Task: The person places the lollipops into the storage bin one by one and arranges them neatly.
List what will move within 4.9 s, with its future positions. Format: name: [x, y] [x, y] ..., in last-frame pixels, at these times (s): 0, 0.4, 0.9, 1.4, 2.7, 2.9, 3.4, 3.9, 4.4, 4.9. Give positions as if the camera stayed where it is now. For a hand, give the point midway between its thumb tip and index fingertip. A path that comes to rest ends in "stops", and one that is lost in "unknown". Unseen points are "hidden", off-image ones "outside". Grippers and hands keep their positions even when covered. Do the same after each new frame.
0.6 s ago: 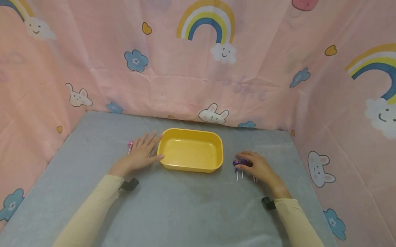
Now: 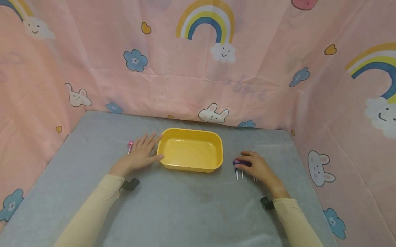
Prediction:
purple lollipop: [236, 167] [236, 167] [236, 166] [236, 166] [234, 153] [232, 151] [227, 148] [220, 146] [213, 143] [204, 141]
right hand: [241, 161] [241, 162] [241, 162] [241, 162] [239, 151] [238, 149] [232, 144] [225, 142] [217, 139] [209, 138]

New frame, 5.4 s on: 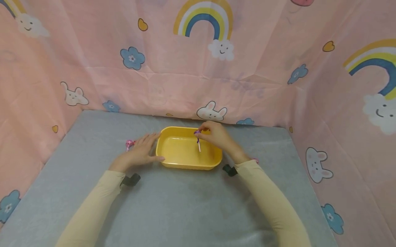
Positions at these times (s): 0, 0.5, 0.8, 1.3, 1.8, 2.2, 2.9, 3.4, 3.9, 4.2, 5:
purple lollipop: [197, 138] [192, 137] [189, 136] [183, 137] [178, 137] [176, 137] [171, 140] [168, 142] [167, 144] stops
right hand: [202, 134] [197, 134] [195, 133] [189, 133] [184, 133] [182, 133] [178, 136] [175, 138] [174, 139] [173, 139] [172, 142]

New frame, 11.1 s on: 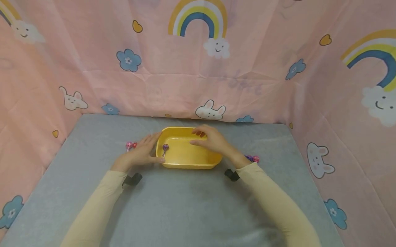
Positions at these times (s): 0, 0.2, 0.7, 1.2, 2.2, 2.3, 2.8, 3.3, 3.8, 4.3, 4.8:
right hand: [197, 138] [204, 137] [222, 138] [237, 143] [248, 153] stops

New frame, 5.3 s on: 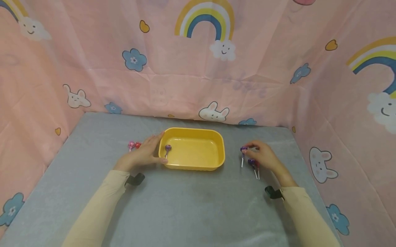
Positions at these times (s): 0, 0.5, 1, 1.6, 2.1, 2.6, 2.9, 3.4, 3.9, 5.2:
purple lollipop: [243, 154] [240, 150] [232, 146] [221, 142] [213, 139] [205, 139] [201, 139] [194, 139] [189, 139] [178, 142]
right hand: [248, 149] [244, 145] [236, 141] [225, 137] [218, 135] [211, 135] [206, 135] [200, 136] [195, 135] [183, 137]

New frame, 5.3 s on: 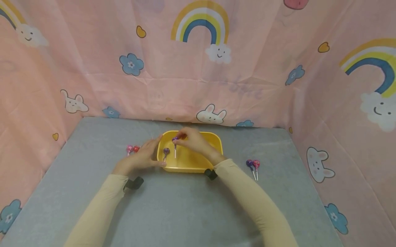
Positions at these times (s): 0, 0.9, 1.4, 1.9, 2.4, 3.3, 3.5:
purple lollipop: [175, 145] [173, 148] [173, 150] [173, 153] stops
right hand: [180, 140] [179, 144] [179, 146] [178, 148] stops

